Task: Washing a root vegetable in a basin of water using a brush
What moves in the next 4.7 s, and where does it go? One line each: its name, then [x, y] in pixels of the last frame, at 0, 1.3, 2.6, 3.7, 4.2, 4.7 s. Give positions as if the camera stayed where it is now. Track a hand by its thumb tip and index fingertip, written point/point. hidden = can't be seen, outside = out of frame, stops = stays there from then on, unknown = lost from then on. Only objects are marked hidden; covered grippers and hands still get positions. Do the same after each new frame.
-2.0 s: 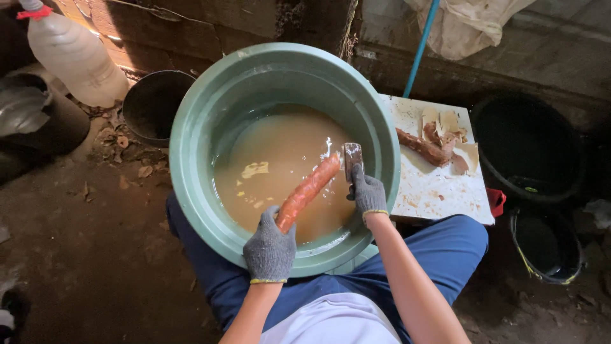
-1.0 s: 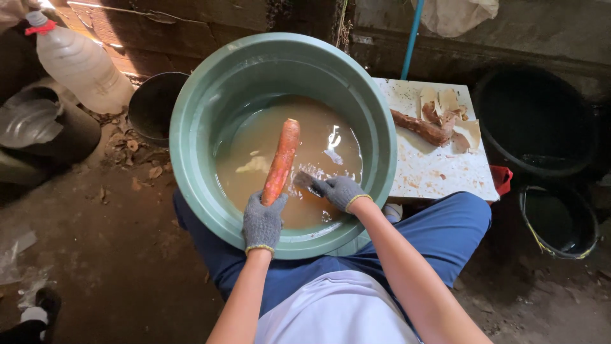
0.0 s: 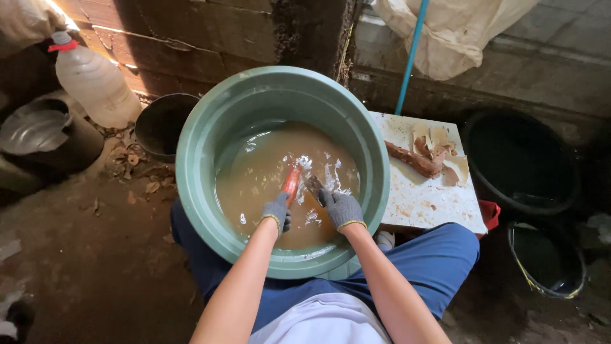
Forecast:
reddish cassava root: [289, 188] [293, 198] [284, 189] [301, 199] [299, 177] [296, 179]
dark scrub brush: [318, 190] [317, 195] [316, 196] [317, 182] [333, 175] [312, 195]
left hand: [289, 195]/[290, 207] [301, 226]/[280, 205] [269, 196]/[269, 194] [301, 225]/[290, 217] [307, 199]/[301, 200] [297, 191]/[295, 200]
right hand: [324, 192]/[330, 206] [321, 197]/[332, 210] [322, 198]/[331, 209] [323, 188]/[323, 202] [339, 178]/[336, 196] [316, 194]/[322, 207]

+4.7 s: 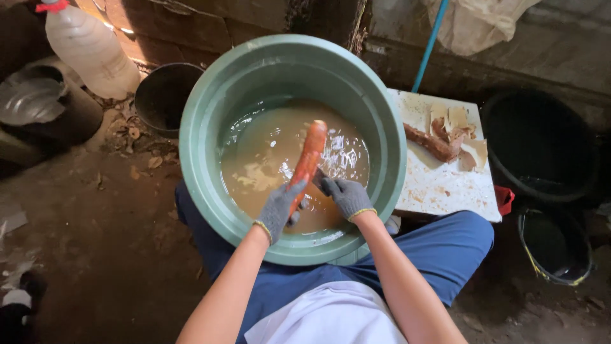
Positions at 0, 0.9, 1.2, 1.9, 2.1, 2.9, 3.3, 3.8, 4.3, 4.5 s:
reddish cassava root: [306, 165] [282, 159] [299, 169] [323, 182] [321, 181] [318, 181] [317, 182] [319, 177] [313, 170] [312, 175]
dark scrub brush: [322, 182] [320, 181] [342, 165] [346, 171] [338, 185] [344, 171] [346, 164] [354, 162] [355, 163] [358, 167]
left hand: [308, 179]/[305, 187] [300, 186]/[289, 188] [311, 197]/[292, 196] [322, 209]/[308, 204] [321, 210]/[307, 205] [311, 207]/[300, 191] [307, 209]/[301, 187] [307, 207]/[297, 180] [316, 198]/[295, 181] [317, 207]/[303, 187]
right hand: [326, 181]/[332, 193] [326, 185]/[334, 200] [348, 169]/[346, 185] [357, 174]/[357, 188] [351, 186]/[353, 198] [352, 176]/[351, 188] [356, 166]/[355, 186] [360, 162]/[357, 184] [359, 166]/[359, 189] [357, 166]/[360, 190]

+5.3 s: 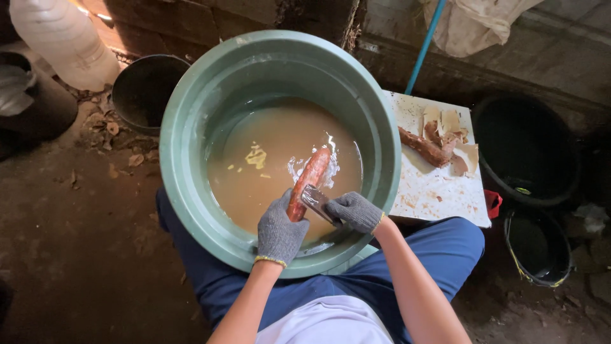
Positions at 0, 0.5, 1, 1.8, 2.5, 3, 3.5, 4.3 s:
reddish cassava root: [308, 183] [314, 184] [316, 184] [320, 188] [282, 152] [283, 147] [283, 162] [281, 163]
dark scrub brush: [320, 204] [326, 190] [331, 180] [339, 176] [316, 186] [311, 190] stops
left hand: [305, 221]/[294, 190] [305, 221]/[296, 189] [301, 221]/[300, 187] [300, 224]/[307, 193] [291, 187]/[269, 169] [288, 158]/[276, 153] [276, 183]/[268, 168] [274, 181]/[263, 168]
right hand: [325, 204]/[335, 219] [330, 200]/[333, 213] [338, 189]/[339, 203] [347, 175]/[351, 197] [325, 187]/[334, 199] [320, 189]/[329, 201] [320, 191]/[330, 202] [321, 191]/[330, 206]

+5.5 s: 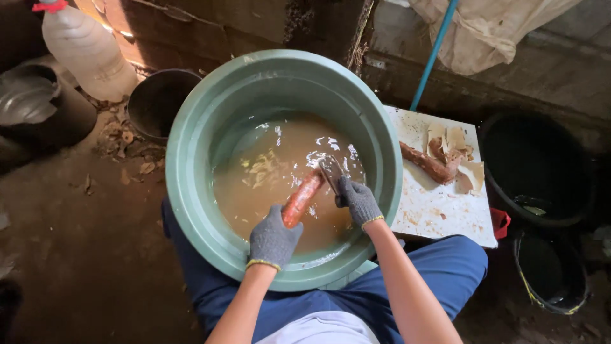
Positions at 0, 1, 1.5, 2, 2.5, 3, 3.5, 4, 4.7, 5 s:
reddish cassava root: [301, 199] [311, 196] [280, 173] [274, 188] [268, 183] [280, 198] [295, 198] [310, 195] [317, 192] [313, 194]
dark scrub brush: [333, 175] [324, 196] [316, 195] [315, 204] [314, 205] [320, 188] [326, 182] [340, 179] [349, 182] [333, 201]
left hand: [299, 223]/[286, 216] [299, 227]/[291, 208] [288, 207]/[272, 201] [263, 197]/[282, 207] [245, 201]/[276, 220] [267, 204]/[283, 219] [295, 210]/[296, 224] [313, 223]/[294, 218] [314, 229]/[300, 211] [312, 227]/[298, 213]
right hand: [342, 177]/[341, 194] [334, 199]/[336, 210] [328, 195]/[332, 205] [325, 202]/[330, 208] [323, 201]/[331, 209] [334, 189]/[335, 199] [324, 188]/[324, 199] [339, 187]/[340, 194] [347, 187]/[346, 195] [334, 206]/[336, 211]

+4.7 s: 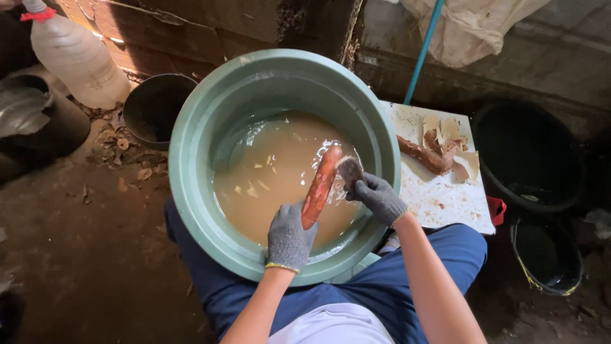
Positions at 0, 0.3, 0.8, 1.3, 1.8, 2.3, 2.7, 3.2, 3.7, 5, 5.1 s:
reddish cassava root: [320, 186] [315, 189] [316, 190] [312, 190] [310, 188] [315, 187] [314, 189] [290, 176] [289, 171] [285, 179] [285, 180]
dark scrub brush: [350, 176] [335, 195] [333, 196] [337, 179] [347, 173] [359, 171] [356, 169] [320, 187] [319, 201] [333, 178] [332, 179]
left hand: [319, 223]/[304, 206] [316, 222]/[302, 209] [309, 222]/[291, 198] [308, 218]/[293, 203] [301, 217]/[289, 199] [300, 216]/[288, 197] [299, 216]/[288, 198] [295, 207]/[277, 197] [301, 199]/[282, 195] [288, 187]/[275, 188] [288, 188]/[274, 186]
right hand: [349, 181]/[348, 188] [337, 200]/[339, 204] [339, 201]/[340, 209] [338, 183]/[339, 190] [349, 178]/[348, 185] [365, 175]/[365, 184] [361, 172]/[362, 181] [331, 185]/[331, 190] [322, 199]/[327, 197] [338, 175]/[344, 177] [338, 176]/[344, 178]

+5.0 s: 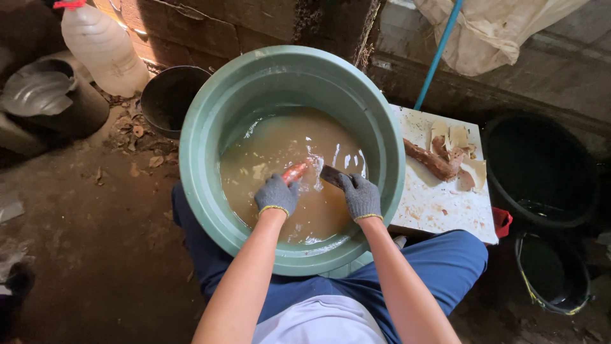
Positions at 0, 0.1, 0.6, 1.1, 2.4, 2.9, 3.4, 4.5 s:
reddish cassava root: [289, 176] [289, 177] [297, 184] [295, 193] [318, 191] [322, 192] [323, 190] [295, 147]
dark scrub brush: [335, 178] [335, 178] [336, 176] [341, 171] [328, 186] [346, 173] [353, 159] [324, 186]
left hand: [291, 184]/[279, 184] [291, 185]/[278, 182] [292, 197]/[281, 188] [292, 206]/[285, 202] [318, 220]/[306, 216] [322, 223]/[308, 217] [319, 221]/[305, 212] [293, 175]/[279, 169]
right hand: [340, 175]/[347, 178] [340, 175]/[347, 179] [342, 175]/[348, 177] [347, 171]/[352, 175] [334, 189]/[340, 173] [337, 186]/[352, 172] [345, 168]/[360, 153] [323, 195]/[330, 180]

